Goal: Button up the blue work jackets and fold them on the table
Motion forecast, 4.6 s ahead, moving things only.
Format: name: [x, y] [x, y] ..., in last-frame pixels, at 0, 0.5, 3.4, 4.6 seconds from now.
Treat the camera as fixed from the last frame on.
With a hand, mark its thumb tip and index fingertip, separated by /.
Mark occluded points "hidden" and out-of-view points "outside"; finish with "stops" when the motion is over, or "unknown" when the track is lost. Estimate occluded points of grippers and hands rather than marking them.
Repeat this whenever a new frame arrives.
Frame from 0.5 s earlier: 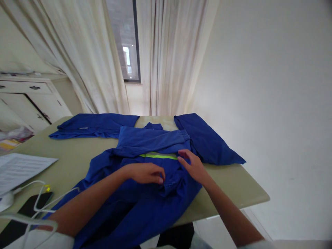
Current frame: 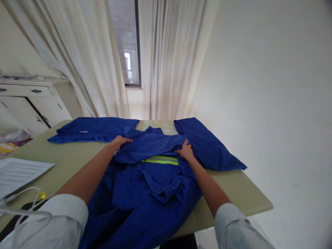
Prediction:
blue work jacket with reflective stripes: [145, 176] [143, 156] [154, 171] [155, 171]
right hand: [176, 150]/[185, 141] [171, 131]/[177, 122] [221, 131]/[224, 130] [153, 142]/[154, 135]

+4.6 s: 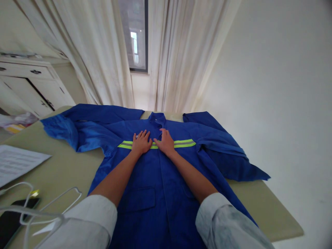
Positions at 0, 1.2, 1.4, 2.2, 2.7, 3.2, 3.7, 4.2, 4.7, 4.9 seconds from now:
left hand: [150, 138]/[150, 131] [159, 142]/[159, 142] [158, 143]/[160, 142] [159, 144]/[161, 143] stops
right hand: [159, 138]/[161, 129] [159, 144]/[160, 142] [161, 145]/[161, 142] [163, 144]/[162, 143] [164, 144]/[164, 143] stops

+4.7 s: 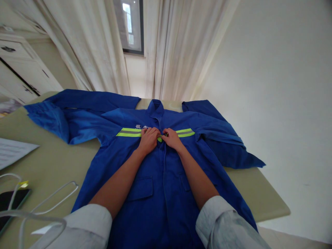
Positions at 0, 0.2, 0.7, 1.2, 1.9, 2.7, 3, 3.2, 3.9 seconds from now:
left hand: [158, 135]/[160, 135] [158, 135]/[160, 135] [159, 135]/[160, 134] [156, 132]/[159, 132] [156, 132]/[159, 131] [157, 135]/[160, 134] [148, 128]/[152, 128] [154, 131]/[156, 126] [159, 138]/[161, 134]
right hand: [162, 136]/[162, 136] [163, 136]/[163, 136] [163, 135]/[163, 134] [162, 133]/[161, 133] [161, 133]/[160, 133] [162, 134]/[160, 134] [164, 130]/[164, 130] [166, 131]/[166, 129] [165, 146]/[165, 138]

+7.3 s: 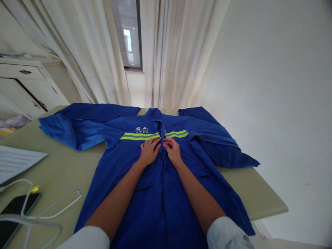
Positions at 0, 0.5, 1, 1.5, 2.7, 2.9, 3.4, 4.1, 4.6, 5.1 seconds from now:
left hand: [160, 145]/[162, 140] [159, 145]/[158, 146] [159, 145]/[158, 147] [161, 147]/[160, 148] [160, 146]/[161, 144] [159, 146]/[161, 146] [159, 147]/[161, 148] [154, 143]/[155, 143] [164, 167]/[165, 161] [163, 167]/[162, 167]
right hand: [164, 144]/[164, 140] [161, 146]/[162, 144] [162, 146]/[162, 147] [163, 148]/[162, 149] [163, 148]/[162, 148] [164, 147]/[162, 147] [163, 148]/[160, 147] [164, 153]/[162, 148] [166, 168]/[168, 158] [166, 167]/[165, 166]

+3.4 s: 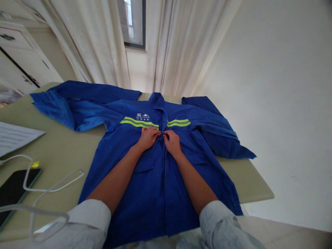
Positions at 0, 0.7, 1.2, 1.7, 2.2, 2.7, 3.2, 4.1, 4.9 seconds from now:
left hand: [160, 133]/[162, 134] [155, 129]/[156, 130] [164, 153]/[166, 148] [163, 153]/[162, 152] stops
right hand: [164, 135]/[161, 134] [165, 140]/[163, 134] [167, 154]/[168, 145] [167, 153]/[165, 152] [167, 155]/[165, 155] [167, 155]/[164, 154] [167, 155]/[164, 154] [165, 153]/[166, 154] [167, 154]/[167, 155]

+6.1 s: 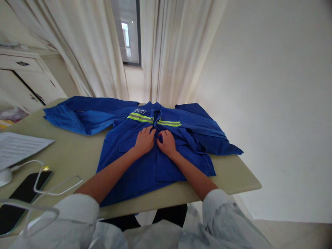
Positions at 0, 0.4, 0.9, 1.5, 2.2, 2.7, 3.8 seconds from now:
left hand: [153, 138]/[157, 132] [157, 165]/[159, 156] [156, 161]/[159, 156] [159, 160]/[160, 156] [158, 162]/[158, 159] [157, 161]/[157, 161] [158, 160]/[156, 162]
right hand: [158, 140]/[158, 137] [167, 162]/[165, 156] [166, 159]/[162, 154] [163, 158]/[162, 159] stops

